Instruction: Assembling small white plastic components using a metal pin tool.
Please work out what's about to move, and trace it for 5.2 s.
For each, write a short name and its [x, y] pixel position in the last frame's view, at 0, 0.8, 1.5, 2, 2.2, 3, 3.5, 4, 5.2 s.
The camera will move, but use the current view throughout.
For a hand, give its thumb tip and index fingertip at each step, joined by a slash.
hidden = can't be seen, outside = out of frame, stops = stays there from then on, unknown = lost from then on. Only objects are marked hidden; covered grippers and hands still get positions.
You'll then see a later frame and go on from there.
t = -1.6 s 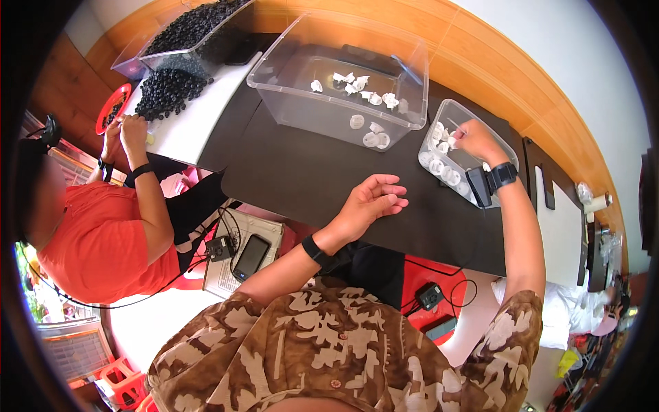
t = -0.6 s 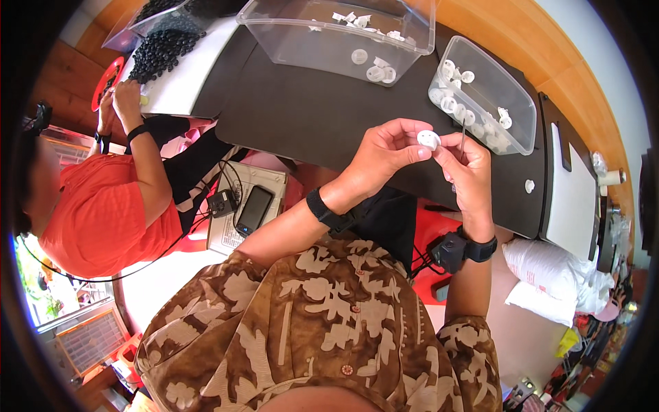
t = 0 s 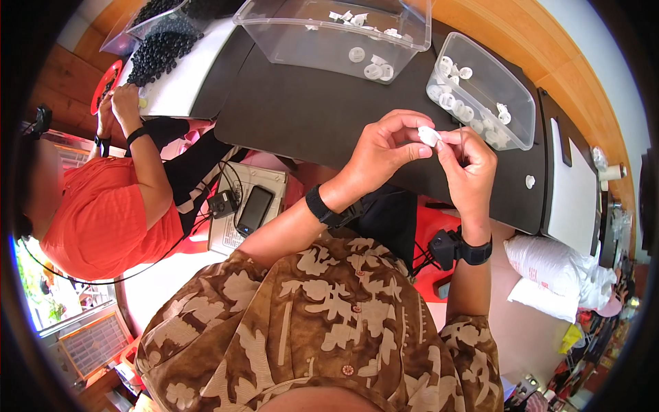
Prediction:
small round white plastic component: [428, 135] [415, 151] [421, 139] [426, 142] [426, 140] [421, 137] [417, 136] [416, 135] [414, 130]
thin metal pin tool: [461, 150] [469, 155] [463, 150] [463, 125] [457, 123] [448, 127] [444, 130] [443, 127] [449, 153]
left hand: [427, 153]/[430, 125] [419, 157]/[422, 144] [421, 146]/[421, 133] [419, 149]/[423, 135] [417, 146]/[420, 136] [417, 147]/[419, 128] [413, 141]/[415, 124] [410, 139]/[413, 128] unknown
right hand: [440, 143]/[441, 139] [438, 149]/[437, 135] [429, 147]/[430, 141] [436, 138]/[430, 136] [433, 134]/[428, 131] [430, 131]/[427, 133] [427, 131]/[424, 131] [425, 130]/[422, 130] [422, 142]/[419, 133]

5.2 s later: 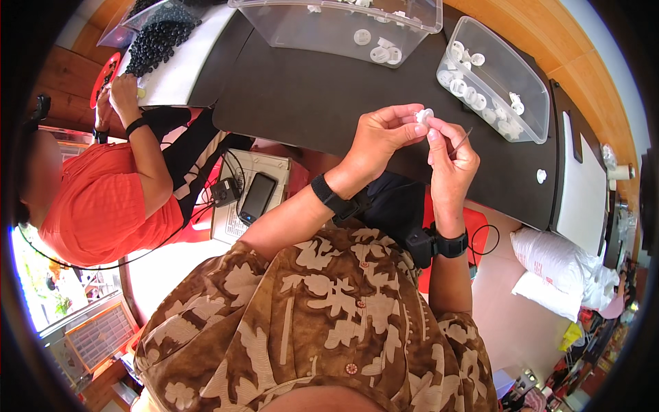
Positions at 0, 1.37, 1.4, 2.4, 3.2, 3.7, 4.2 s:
small round white plastic component: [424, 116] [433, 132] [434, 132] [429, 123] [433, 124] [438, 131] [441, 119]
thin metal pin tool: [461, 142] [464, 168] [464, 168] [458, 161] [460, 164] [451, 173] [466, 170]
right hand: [432, 130]/[430, 120] [439, 140]/[449, 123] [438, 140]/[446, 124] [439, 131]/[440, 124] [441, 135]/[442, 125] [448, 138]/[443, 129] [451, 141]/[454, 124]

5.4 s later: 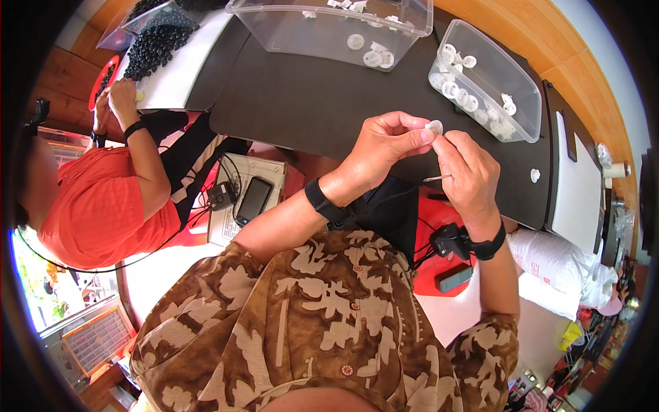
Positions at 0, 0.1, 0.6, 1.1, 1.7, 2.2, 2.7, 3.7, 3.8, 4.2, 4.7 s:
small round white plastic component: [433, 128] [433, 130] [433, 127] [433, 142] [435, 143] [435, 146] [437, 143] [438, 136] [438, 136] [439, 132] [430, 118]
thin metal pin tool: [438, 178] [438, 180] [444, 181] [439, 188] [445, 189] [441, 192] [445, 193] [481, 175] [480, 175] [460, 173] [490, 160]
left hand: [424, 131]/[428, 125] [424, 132]/[428, 127] [419, 125]/[426, 125] [423, 142]/[428, 141] [425, 140]/[432, 139] [428, 145]/[434, 145] [429, 140]/[435, 140] [426, 135]/[432, 129] [426, 136]/[432, 130] [428, 136]/[432, 129] [417, 116]/[425, 112]
right hand: [444, 149]/[438, 139] [447, 152]/[438, 141] [449, 151]/[440, 137] [443, 160]/[437, 152] [444, 155]/[441, 152] [442, 163]/[440, 157] [447, 158]/[443, 152] [456, 148]/[455, 136] [455, 147]/[455, 136] [447, 147]/[445, 136] [467, 141]/[470, 127]

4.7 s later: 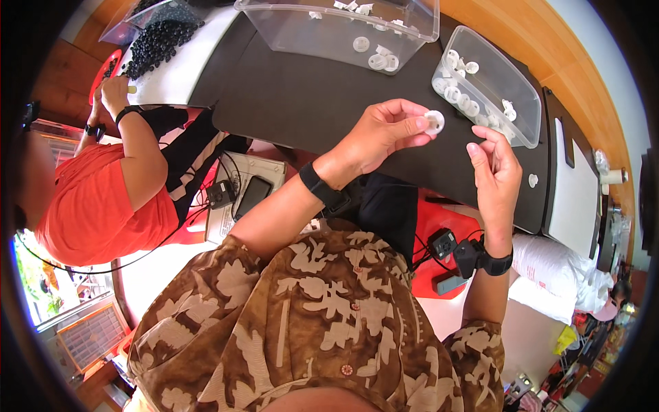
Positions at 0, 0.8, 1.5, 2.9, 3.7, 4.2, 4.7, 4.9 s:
thin metal pin tool: [491, 165] [446, 135] [438, 128] [433, 133] stops
left hand: [421, 119]/[429, 115] [415, 119]/[422, 113] [416, 123]/[424, 114] [422, 133]/[425, 125] stops
right hand: [470, 145]/[473, 132] [453, 153]/[446, 130] [459, 153]/[447, 132] [454, 155]/[441, 137] [463, 156]/[447, 134] stops

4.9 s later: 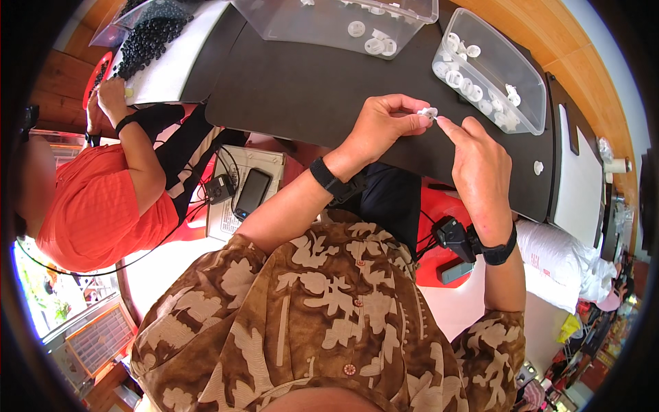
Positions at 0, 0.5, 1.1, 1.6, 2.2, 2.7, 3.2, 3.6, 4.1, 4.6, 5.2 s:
thin metal pin tool: [436, 118] [435, 121] [442, 113] [437, 116] [440, 105] [439, 111] [439, 111] [435, 114] stops
left hand: [425, 118]/[427, 109] [425, 122]/[427, 113] [421, 113]/[425, 104] [423, 117]/[426, 109] [420, 108]/[423, 100] [417, 108]/[421, 94] [422, 111]/[424, 98] [425, 116]/[425, 99] [427, 120]/[427, 103] stops

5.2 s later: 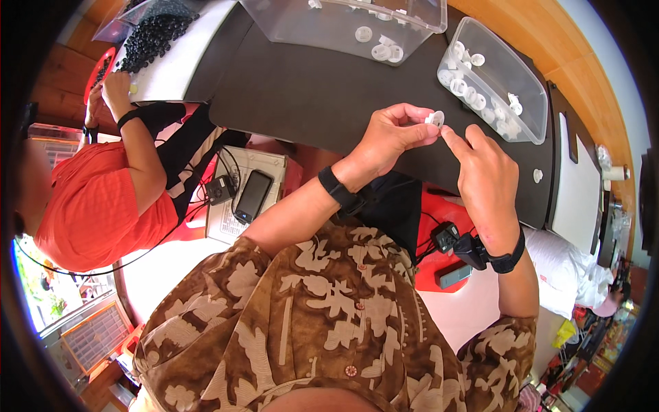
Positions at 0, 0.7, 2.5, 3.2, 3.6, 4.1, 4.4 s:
right hand: [466, 152]/[454, 129] [461, 155]/[446, 126] [474, 154]/[456, 133] stops

